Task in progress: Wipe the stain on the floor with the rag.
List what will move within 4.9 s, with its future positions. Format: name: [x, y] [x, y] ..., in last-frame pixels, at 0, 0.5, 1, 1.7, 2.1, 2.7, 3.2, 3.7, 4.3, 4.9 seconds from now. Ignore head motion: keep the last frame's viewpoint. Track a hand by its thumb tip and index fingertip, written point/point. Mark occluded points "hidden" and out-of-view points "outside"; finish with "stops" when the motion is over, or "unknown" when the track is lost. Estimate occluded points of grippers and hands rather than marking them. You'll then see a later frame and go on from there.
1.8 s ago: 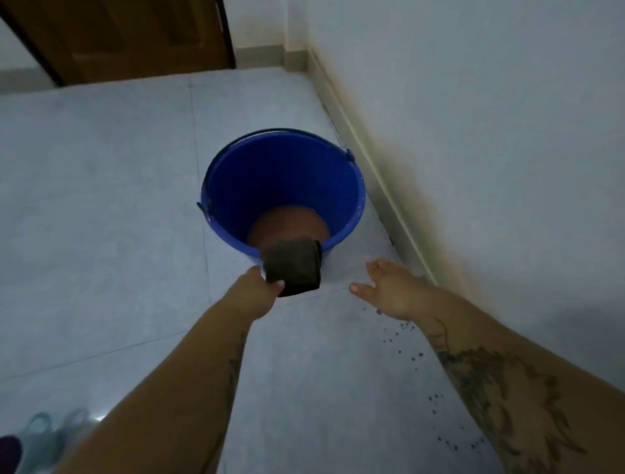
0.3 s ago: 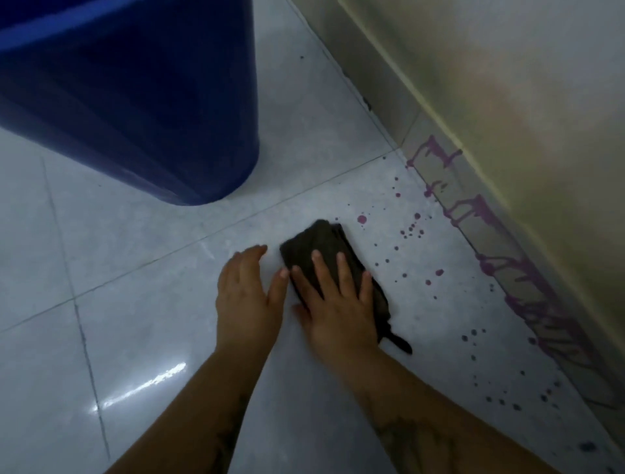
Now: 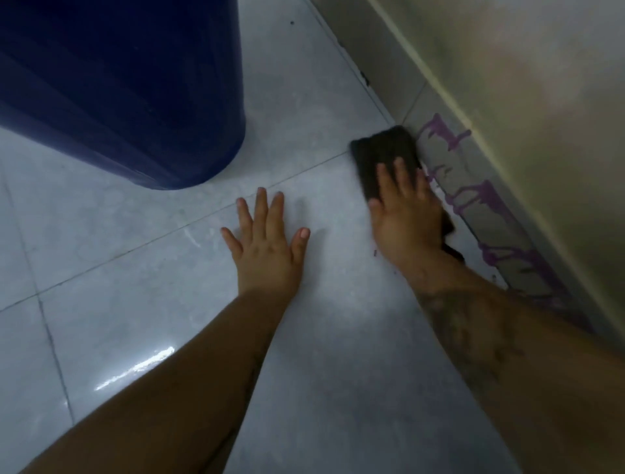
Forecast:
dark gray rag: [394, 181] [375, 152] [383, 207] [548, 423] [466, 373] [553, 426] [507, 407] outside [535, 304] [439, 157]
left hand: [302, 224]/[274, 190] [315, 219]/[296, 183] [330, 230]/[321, 195] [418, 354]/[422, 304] [417, 348]/[420, 293] [416, 352]/[418, 298] [417, 351]/[419, 297] [419, 352]/[417, 299] [419, 344]/[414, 293] [356, 251]/[335, 207]
right hand: [372, 201]/[384, 167] [356, 178]/[361, 145] [364, 225]/[370, 189] [507, 427]/[530, 396] [445, 393]/[447, 351] [532, 442]/[543, 404] [488, 429]/[501, 391] outside [520, 331]/[515, 290] [416, 177]/[408, 142]

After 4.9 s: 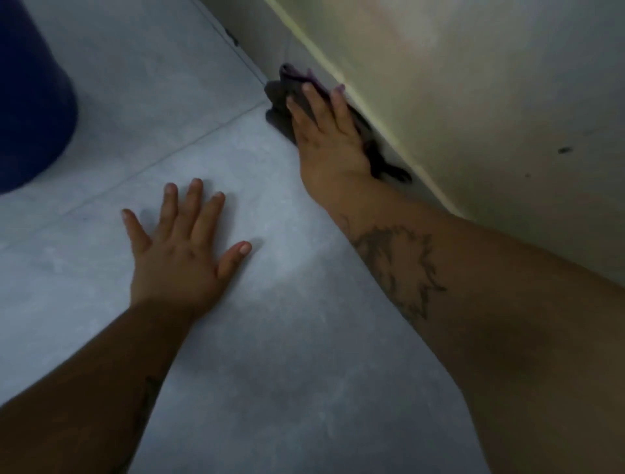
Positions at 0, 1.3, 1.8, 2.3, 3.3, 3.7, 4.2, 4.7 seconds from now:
dark gray rag: [320, 119] [271, 99] [340, 204] [285, 134] [386, 252] [266, 129] [449, 326] [529, 413]
left hand: [244, 238]/[214, 191] [248, 241]/[217, 193] [248, 243]/[221, 195] [251, 246]/[222, 195] [253, 247]/[227, 197] [250, 246]/[217, 189] [251, 248]/[232, 201] [304, 310]/[285, 253]
right hand: [301, 145]/[285, 105] [270, 79]/[272, 70] [335, 214]/[329, 187] [255, 139]/[250, 106] [352, 255]/[354, 227] [240, 136]/[228, 112] [410, 318]/[410, 284] [504, 419]/[509, 382]

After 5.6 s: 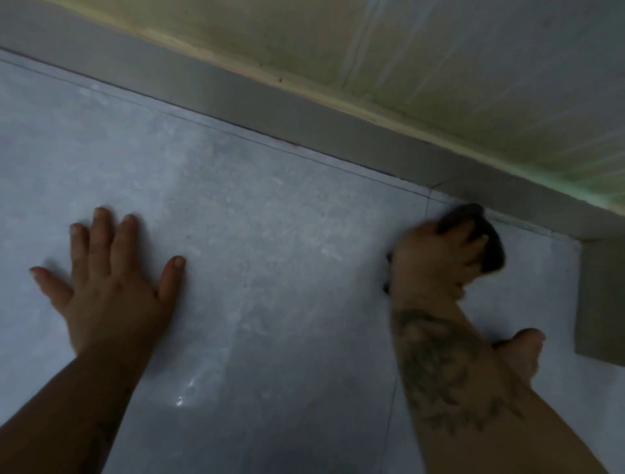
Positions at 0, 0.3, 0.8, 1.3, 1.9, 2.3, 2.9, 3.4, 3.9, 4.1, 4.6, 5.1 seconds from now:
dark gray rag: [454, 249] [326, 253] [332, 227] [339, 202] [243, 177] outside [117, 129] [111, 173] outside [154, 145] outside [121, 261]
left hand: [174, 257]/[125, 219] [173, 258]/[126, 221] [162, 251]/[115, 216] outside outside outside outside [5, 243]/outside [0, 244]/outside [0, 245]/outside outside outside
right hand: [437, 221]/[473, 222] [313, 269]/[313, 227] unknown

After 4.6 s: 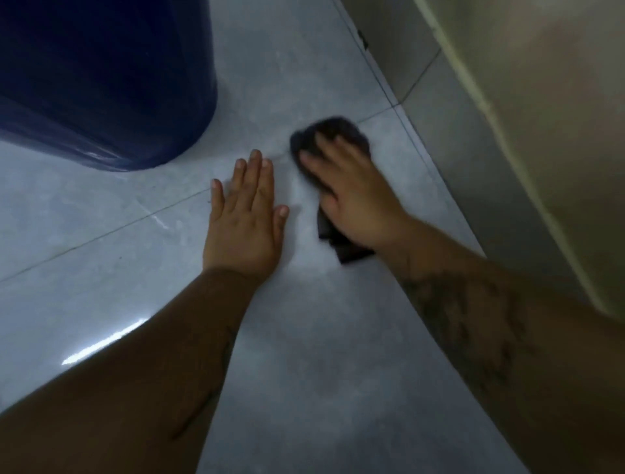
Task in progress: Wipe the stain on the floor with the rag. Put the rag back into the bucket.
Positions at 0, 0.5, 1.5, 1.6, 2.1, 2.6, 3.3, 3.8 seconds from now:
dark gray rag: [337, 184] [356, 302] outside [540, 443] [372, 411] [353, 419] hidden hidden
left hand: [280, 203]/[262, 158] [284, 211]/[269, 168] [290, 352]/[280, 300] [290, 353]/[280, 301] [332, 360]/[318, 310] [324, 381]/[329, 376] unknown
right hand: [325, 190]/[311, 155] [328, 302]/[341, 257] [535, 462]/outside [521, 400]/[569, 425] [422, 372]/[452, 329] [379, 390]/[384, 361] unknown

